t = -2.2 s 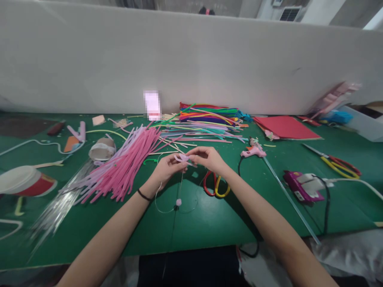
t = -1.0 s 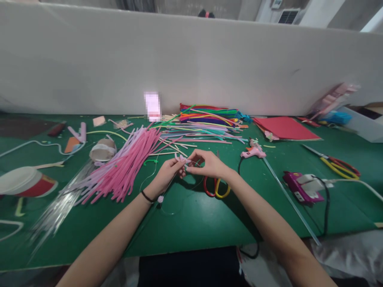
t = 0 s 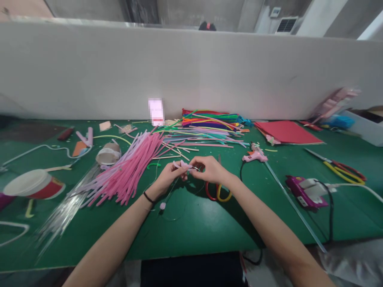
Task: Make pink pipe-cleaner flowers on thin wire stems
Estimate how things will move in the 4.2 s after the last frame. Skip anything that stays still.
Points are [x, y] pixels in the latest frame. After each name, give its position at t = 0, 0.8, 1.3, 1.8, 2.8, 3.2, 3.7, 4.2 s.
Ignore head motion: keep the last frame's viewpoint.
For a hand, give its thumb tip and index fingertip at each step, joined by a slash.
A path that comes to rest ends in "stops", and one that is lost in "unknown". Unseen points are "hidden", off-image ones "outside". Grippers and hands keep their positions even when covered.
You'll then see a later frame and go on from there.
right hand: [191, 172]/[189, 170] [191, 165]/[192, 170] [191, 165]/[190, 169] [191, 159]/[188, 163] [188, 160]/[188, 167] [187, 164]/[189, 166] [191, 160]/[189, 163] [190, 165]/[189, 168]

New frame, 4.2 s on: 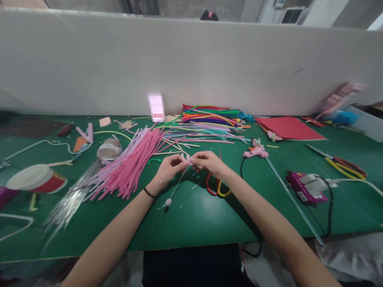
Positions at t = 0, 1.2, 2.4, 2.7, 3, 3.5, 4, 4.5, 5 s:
pale pink pipe-cleaner flower on wire stem: [188, 160] [187, 120] [191, 133] [196, 136] [197, 135] [198, 131] [195, 128] [196, 132] [199, 135]
left hand: [191, 163]/[187, 166] [192, 126]/[189, 129] [194, 133]/[196, 131] [197, 139]/[198, 138] [197, 137]/[197, 139] [199, 136]/[197, 140] [198, 133]/[196, 140] [201, 136]/[198, 143] [204, 138]/[200, 142]
right hand: [190, 160]/[190, 163] [213, 104]/[201, 108] [201, 138]/[201, 139] [201, 135]/[206, 138] [200, 132]/[204, 132] [202, 126]/[204, 120] [201, 124]/[197, 127] [199, 130]/[199, 129] [200, 131]/[203, 134]

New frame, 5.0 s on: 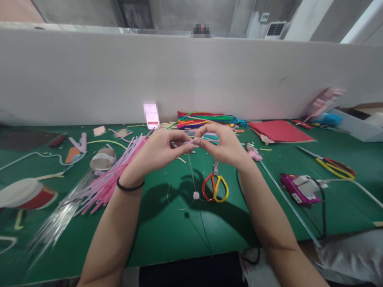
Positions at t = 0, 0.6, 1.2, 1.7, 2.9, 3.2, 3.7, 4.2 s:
left hand: [196, 146]/[194, 150] [188, 142]/[187, 141] [185, 138]/[181, 147] [189, 148]/[189, 149] [186, 139]/[188, 146] [187, 141]/[187, 150] [189, 149]/[192, 150] [161, 112]/[177, 144]
right hand: [193, 140]/[196, 142] [200, 128]/[194, 136] [192, 137]/[195, 141] [192, 137]/[195, 143] [185, 143]/[191, 142] [186, 144]/[191, 144] [187, 144]/[193, 146] [187, 141]/[188, 149]

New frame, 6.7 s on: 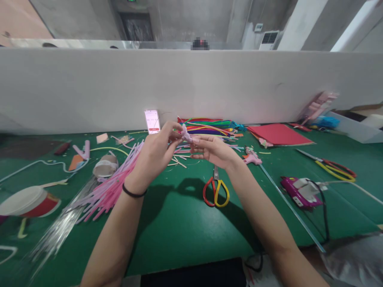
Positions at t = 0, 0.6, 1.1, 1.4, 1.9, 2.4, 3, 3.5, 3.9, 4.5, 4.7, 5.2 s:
pale pink pipe-cleaner flower on wire stem: [187, 136] [189, 136] [185, 135] [184, 135] [181, 142] [192, 160] [198, 168] [200, 178] [200, 178] [206, 198] [198, 178] [199, 176]
pink hot glue gun: [253, 158] [253, 158] [253, 158] [253, 158] [253, 158] [253, 158] [255, 155] [257, 158] [263, 153] [256, 147] [252, 148] [239, 151]
left hand: [181, 140]/[185, 129] [184, 140]/[189, 129] [181, 140]/[184, 130] [179, 139]/[181, 129] [179, 147]/[182, 136] [185, 166]/[190, 157] [190, 173]/[189, 171] [195, 197]/[196, 183] [185, 198]/[188, 186] [185, 181]/[178, 199] [182, 173]/[180, 174] [193, 180]/[193, 183]
right hand: [193, 141]/[189, 141] [195, 138]/[199, 141] [191, 138]/[193, 139] [194, 140]/[190, 138] [222, 140]/[219, 140] [248, 153]/[248, 158] [243, 157]/[254, 161] [245, 157]/[254, 164] [256, 157]/[255, 165] [247, 150]/[249, 152] [238, 152]/[243, 158] [231, 160]/[234, 159]

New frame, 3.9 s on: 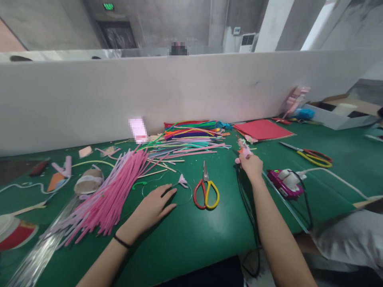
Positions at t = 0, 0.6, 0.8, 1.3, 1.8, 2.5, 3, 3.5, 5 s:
pale pink pipe-cleaner flower on wire stem: [183, 181] [192, 202] [186, 183] [188, 180] [183, 184] stops
pink hot glue gun: [244, 151] [232, 147] [229, 148] [216, 152] [205, 160] [200, 164] stops
left hand: [175, 205]/[177, 192] [169, 188]/[163, 208] [169, 179]/[169, 180] [182, 185]/[183, 187] [183, 184]/[177, 196] stops
right hand: [242, 154]/[243, 161] [231, 148]/[234, 150] [223, 151]/[229, 157] [217, 160]/[221, 158] [209, 167]/[212, 165] [207, 169]/[211, 170] stops

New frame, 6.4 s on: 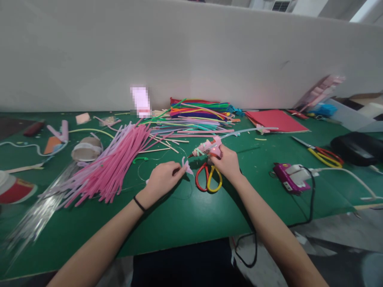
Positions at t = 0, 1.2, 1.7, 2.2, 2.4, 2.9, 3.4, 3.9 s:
pale pink pipe-cleaner flower on wire stem: [187, 167] [187, 167] [189, 167] [189, 153] [186, 135] [174, 102] [176, 110] [172, 115]
pink hot glue gun: [211, 147] [210, 147] [218, 143] [240, 141] stops
left hand: [187, 168]/[176, 179] [187, 168]/[177, 179] [188, 168]/[184, 171] [185, 158]/[184, 163] [183, 138]/[183, 144] [170, 99]/[172, 100] [172, 106]/[177, 105] [170, 111]/[173, 113]
right hand: [212, 155]/[214, 153] [212, 156]/[214, 155] [215, 149]/[222, 146] [200, 152]/[199, 153] [187, 142]/[188, 145] [176, 108]/[180, 117] [178, 114]/[181, 122] [173, 115]/[172, 124]

